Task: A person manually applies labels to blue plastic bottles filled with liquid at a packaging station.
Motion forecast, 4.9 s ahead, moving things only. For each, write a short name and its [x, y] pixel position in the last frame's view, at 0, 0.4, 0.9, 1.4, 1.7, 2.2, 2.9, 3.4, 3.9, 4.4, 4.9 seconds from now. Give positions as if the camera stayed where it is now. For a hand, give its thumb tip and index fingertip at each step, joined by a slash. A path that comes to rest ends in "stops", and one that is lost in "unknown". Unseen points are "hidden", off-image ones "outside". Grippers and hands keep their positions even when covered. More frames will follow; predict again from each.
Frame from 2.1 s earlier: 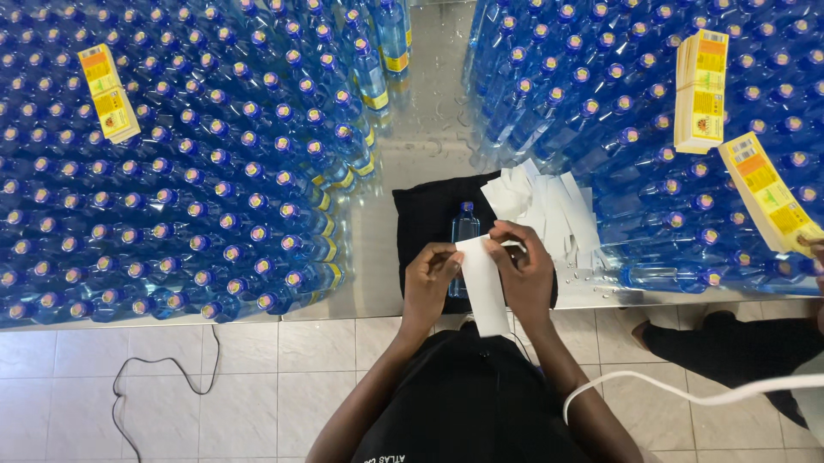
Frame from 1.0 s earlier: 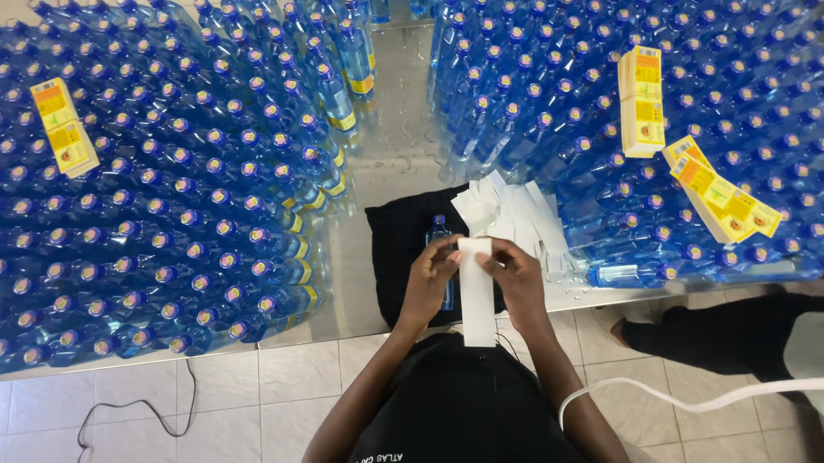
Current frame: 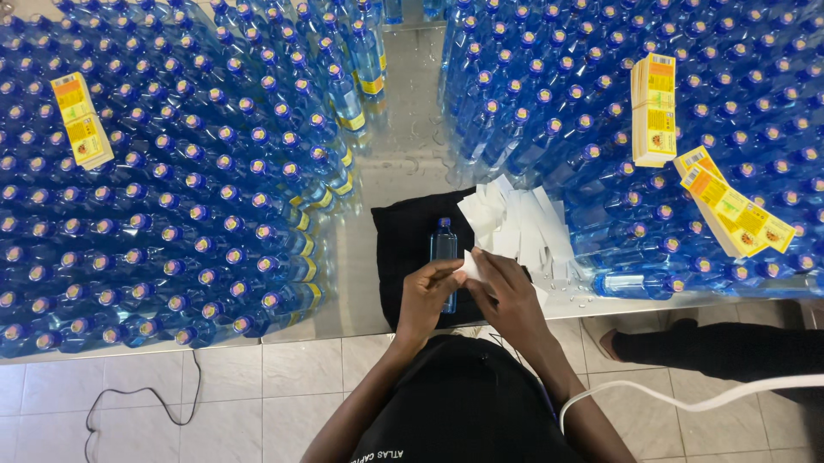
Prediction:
yellow bottle label: [487, 271] [482, 278] [484, 282] [476, 270] [489, 272] [513, 263] [602, 285] [529, 264] [431, 250] [441, 289] [443, 293]
white backing paper strip: [487, 271] [482, 278] [484, 282] [468, 281] [482, 278] [503, 268] [494, 220] hidden hidden hidden hidden
left hand: [464, 275]/[464, 262] [466, 271]/[467, 263] [478, 276]/[477, 263] [469, 260]/[453, 230] [452, 259]/[447, 242] [510, 286]/[506, 255] [484, 189]/[486, 196] [499, 250]/[509, 247] [417, 261]/[414, 252] [431, 291]/[420, 294] [436, 292]/[425, 297]
right hand: [466, 282]/[471, 251] [471, 281]/[473, 260] [495, 267]/[494, 267] [515, 272]/[512, 257] [518, 261]/[511, 258] [515, 270]/[512, 265] [643, 320]/[646, 314] [541, 259]/[540, 249] [462, 286]/[449, 286] [462, 293]/[466, 294] [462, 299]/[463, 298]

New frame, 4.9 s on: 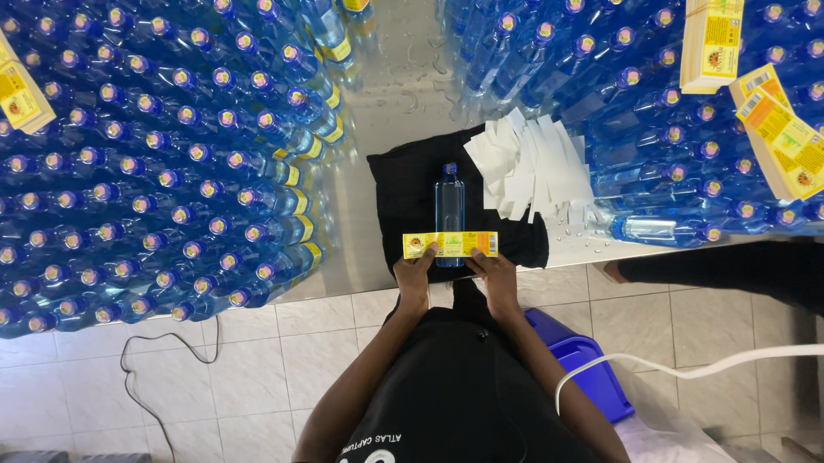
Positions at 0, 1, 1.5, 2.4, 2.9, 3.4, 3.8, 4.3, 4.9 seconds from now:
blue plastic bottle: [449, 216] [449, 216] [445, 213] [479, 209] [464, 265] [315, 178] hidden hidden hidden
yellow bottle label: [451, 244] [451, 245] [440, 242] [432, 221] [430, 265] hidden hidden hidden hidden
left hand: [444, 245]/[432, 250] [445, 246]/[433, 245] [447, 243]/[436, 245] [457, 266]/[433, 230] [446, 269]/[429, 240] [361, 259]/[328, 237] [329, 229]/[348, 201] [554, 172]/[546, 119] [644, 203]/[651, 168]
right hand: [471, 250]/[473, 247] [471, 254]/[492, 243] [445, 244]/[471, 223] [433, 245]/[452, 208] [436, 292]/[450, 232] [314, 198]/[328, 166] [382, 215]/[369, 189] [575, 217]/[541, 189] [763, 133]/[770, 120]

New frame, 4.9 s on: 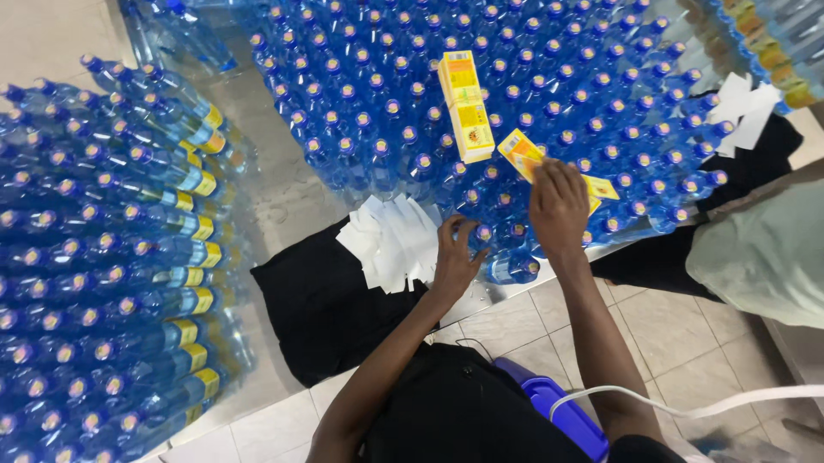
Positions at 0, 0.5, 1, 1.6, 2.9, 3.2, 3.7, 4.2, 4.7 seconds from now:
blue plastic bottle: [471, 244] [362, 294] [361, 303] [346, 305] stops
yellow bottle label: [554, 171] [424, 262] [374, 301] [338, 309] [355, 298] [330, 315] [336, 314] [332, 317] [331, 304]
white backing paper strip: hidden [424, 262] [374, 301] [338, 309] [355, 298] [330, 315] [336, 314] [332, 317] [317, 304]
left hand: [488, 250]/[478, 222] [351, 271]/[330, 265] [332, 276]/[321, 266] [321, 307]/[325, 295] [333, 326]/[324, 311] [336, 324]/[333, 312] [325, 317]/[324, 307] [333, 315]/[337, 307] [290, 311]/[299, 299]
right hand: [532, 179]/[532, 169] [450, 262]/[443, 251] [373, 284]/[372, 268] [323, 316]/[326, 288] [378, 271]/[409, 250] [331, 336]/[322, 314] [334, 328]/[331, 304] [333, 326]/[331, 305] [379, 301]/[373, 306]

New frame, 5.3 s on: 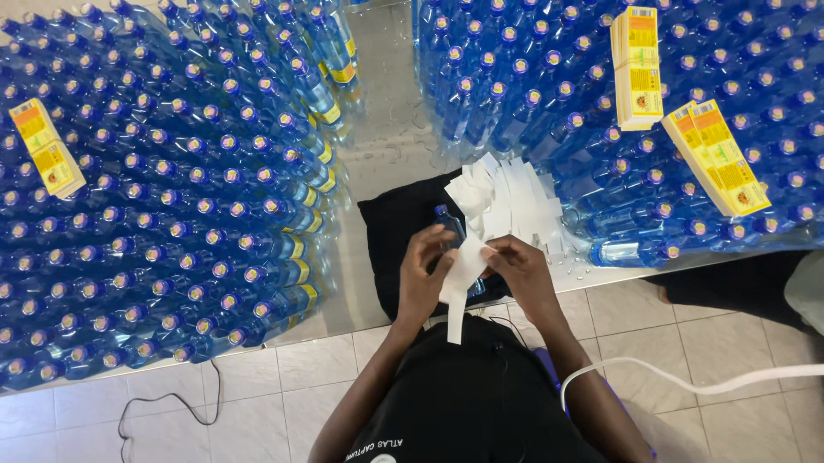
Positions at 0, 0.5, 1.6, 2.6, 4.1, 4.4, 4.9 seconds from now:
yellow bottle label: [466, 266] [485, 249] [612, 283] [460, 241] [461, 280] [462, 277] [470, 278]
white backing paper strip: [458, 286] [478, 251] [493, 196] hidden hidden hidden hidden
left hand: [454, 253]/[440, 226] [453, 263]/[465, 245] [493, 160]/[484, 154] [441, 245]/[432, 239] [448, 286]/[439, 291] [452, 284]/[442, 287] [421, 281]/[425, 276]
right hand: [485, 253]/[483, 247] [498, 247]/[496, 246] [629, 298]/[632, 293] [472, 293]/[461, 290] [479, 275]/[483, 273] [469, 279]/[482, 271] [465, 292]/[483, 265]

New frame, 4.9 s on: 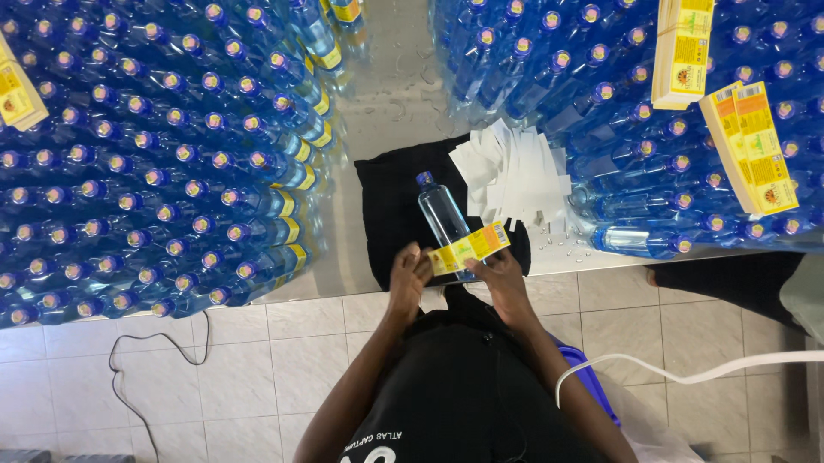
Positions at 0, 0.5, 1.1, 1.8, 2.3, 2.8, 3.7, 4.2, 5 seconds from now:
blue plastic bottle: [447, 224] [414, 225] [456, 203] [417, 250] [313, 203] hidden hidden hidden hidden
blue plastic bottle: hidden hidden hidden hidden hidden hidden [607, 166] [564, 184] [450, 239]
yellow bottle label: [467, 250] [454, 240] [428, 246] [377, 264] hidden hidden hidden hidden hidden
yellow bottle label: hidden hidden hidden hidden hidden hidden [753, 149] [697, 177] [463, 214]
white backing paper strip: hidden hidden hidden hidden hidden hidden hidden [697, 177] [463, 214]
left hand: [416, 249]/[420, 244] [436, 229]/[401, 214] [429, 260]/[399, 217] [412, 269]/[385, 236] [325, 259]/[323, 246] [451, 258]/[455, 202] [603, 174]/[604, 134] [579, 200]/[547, 160] [414, 191]/[424, 186]
right hand: [462, 264]/[482, 237] [449, 265]/[454, 239] [430, 249]/[438, 215] [377, 285]/[376, 241] [310, 222]/[316, 188] [466, 229]/[469, 162] [755, 195]/[757, 184] [704, 225]/[710, 218] [493, 236]/[494, 219]

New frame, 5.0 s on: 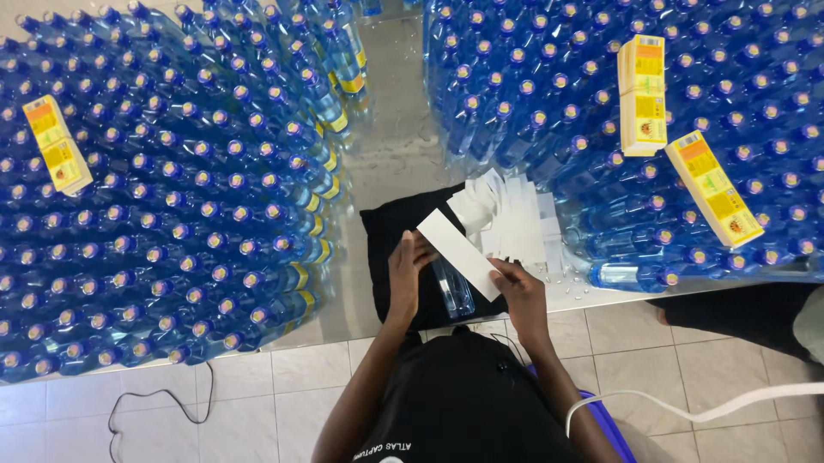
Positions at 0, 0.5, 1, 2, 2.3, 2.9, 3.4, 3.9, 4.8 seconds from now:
yellow bottle label: [461, 255] [448, 258] [451, 273] [473, 270] [468, 259] [464, 273] [492, 271] [520, 302] [505, 255]
white backing paper strip: [461, 255] [448, 258] [451, 273] [476, 273] [460, 258] [460, 290] [490, 270] [503, 268] hidden
left hand: [415, 234]/[425, 230] [432, 258]/[436, 252] [440, 268]/[441, 260] [469, 274]/[470, 267] [439, 260]/[441, 255] [453, 264]/[452, 242] [486, 284]/[486, 254] [493, 249]/[499, 250] [459, 230]/[478, 241]
right hand: [490, 274]/[491, 259] [435, 268]/[444, 242] [440, 278]/[443, 255] [478, 267]/[477, 264] [503, 265]/[500, 267] [487, 267]/[481, 260] [502, 271]/[499, 264] [528, 279]/[524, 270] [506, 290]/[498, 278]

